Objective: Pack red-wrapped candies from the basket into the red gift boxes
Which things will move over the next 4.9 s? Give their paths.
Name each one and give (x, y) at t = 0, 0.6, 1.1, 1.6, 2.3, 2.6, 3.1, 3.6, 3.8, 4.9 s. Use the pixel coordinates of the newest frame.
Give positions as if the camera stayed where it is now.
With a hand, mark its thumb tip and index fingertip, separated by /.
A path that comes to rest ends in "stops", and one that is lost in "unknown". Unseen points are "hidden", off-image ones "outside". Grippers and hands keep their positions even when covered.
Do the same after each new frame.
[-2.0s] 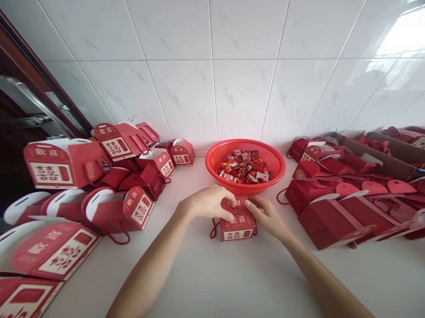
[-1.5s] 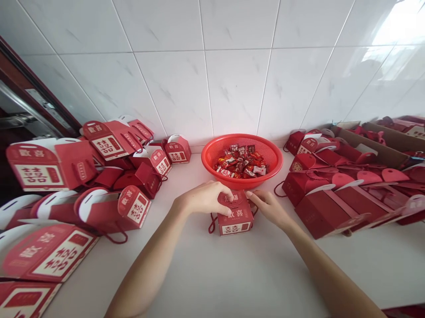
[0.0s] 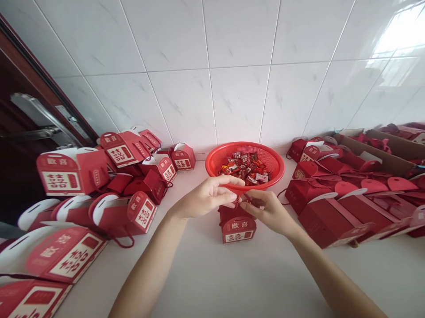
left hand: (239, 196)/(245, 185) (237, 194)/(243, 182) (230, 190)/(232, 182) (225, 206)/(230, 197) (226, 207)/(231, 204) (234, 214)/(229, 204) (235, 218)/(234, 208) (233, 216)/(233, 209) (234, 215)/(234, 209) (235, 190)/(239, 182)
right hand: (240, 204)/(245, 211) (240, 195)/(249, 202) (241, 201)/(253, 204) (245, 228)/(251, 221) (240, 215)/(254, 210) (242, 214)/(258, 216) (241, 212)/(244, 213) (236, 215)/(235, 212) (237, 215)/(233, 210) (236, 196)/(244, 204)

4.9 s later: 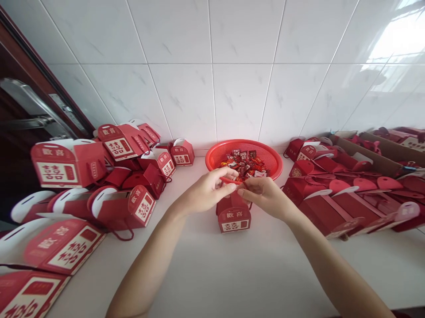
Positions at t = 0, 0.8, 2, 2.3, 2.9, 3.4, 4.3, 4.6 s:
red gift box with cord handles: (234, 212) (232, 213) (246, 217) (245, 218) (247, 218) (245, 219) stops
left hand: (237, 184)/(240, 177) (242, 178)/(248, 163) (250, 212)/(239, 198) (249, 213)/(242, 198) (245, 210)/(242, 204) (241, 210)/(237, 208) (222, 236)/(221, 228) (222, 204)/(227, 203)
right hand: (238, 190)/(245, 199) (231, 190)/(242, 197) (240, 194)/(254, 198) (240, 203)/(250, 207) (245, 192)/(247, 201) (244, 197)/(252, 204) (244, 207)/(250, 209) (241, 205)/(252, 207)

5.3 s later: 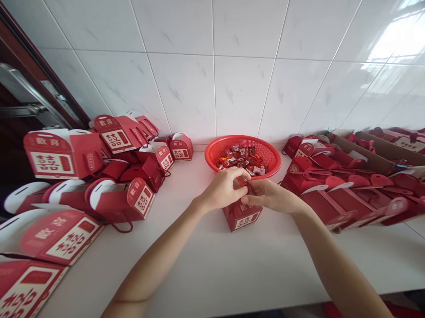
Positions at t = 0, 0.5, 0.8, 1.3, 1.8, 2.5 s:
left hand: (243, 188)/(250, 183) (235, 187)/(244, 190) (246, 195)/(249, 198) (240, 197)/(242, 199) (247, 193)/(246, 198) (240, 202)/(243, 191)
right hand: (242, 204)/(245, 202) (246, 194)/(256, 199) (246, 190)/(261, 193) (243, 192)/(253, 194) (242, 191)/(252, 193) (244, 185)/(252, 192)

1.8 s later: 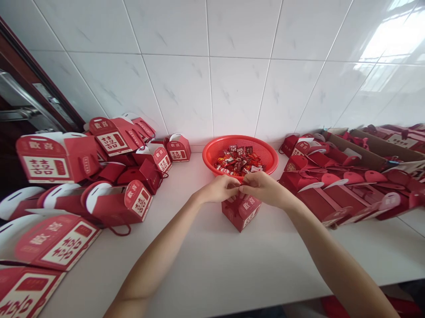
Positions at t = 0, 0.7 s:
left hand: (244, 193)/(244, 197) (238, 201)/(241, 190)

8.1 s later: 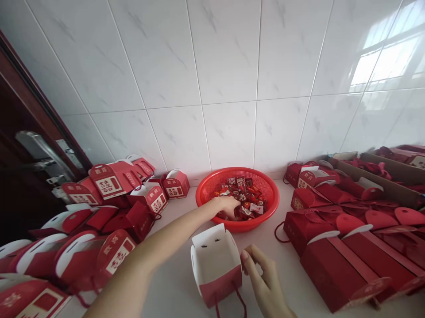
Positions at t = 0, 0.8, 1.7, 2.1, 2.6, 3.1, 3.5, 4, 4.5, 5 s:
red-wrapped candy: hidden hidden hidden hidden (233, 193) (238, 187) (233, 187) (246, 187) (247, 190) (253, 183)
left hand: (232, 224)/(237, 214) (240, 200)/(246, 197) (250, 215)/(260, 205) (244, 221)/(256, 205) (236, 199)/(240, 191) (237, 190)/(239, 181) (239, 195)/(242, 187) (233, 196)/(237, 189) (236, 201)/(236, 203) (236, 198)/(233, 202)
right hand: (243, 250)/(245, 271) (245, 246)/(246, 266) (240, 253)/(244, 273) (238, 257)/(243, 275) (241, 251)/(243, 270) (249, 191)/(249, 198) (238, 185)/(241, 189) (253, 184)/(250, 184) (253, 185)/(249, 184) (259, 179)/(256, 178)

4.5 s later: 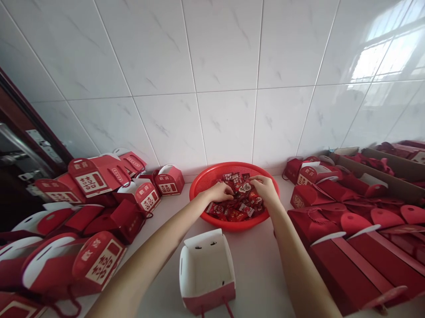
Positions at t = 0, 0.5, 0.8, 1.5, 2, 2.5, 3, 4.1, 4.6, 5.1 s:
red-wrapped candy: (245, 187) (251, 180) (249, 182) (248, 184) (253, 179) stops
left hand: (233, 198)/(233, 200) (233, 195)/(230, 200) (234, 183)/(227, 191) (223, 192)/(228, 190) (238, 194)/(240, 192) (240, 199)/(239, 199) (253, 200)/(243, 201) (237, 201)/(238, 195) unknown
right hand: (251, 182)/(247, 181) (258, 176)/(254, 174) (256, 176)/(251, 175) (254, 177)/(249, 177) (260, 173)/(257, 173) stops

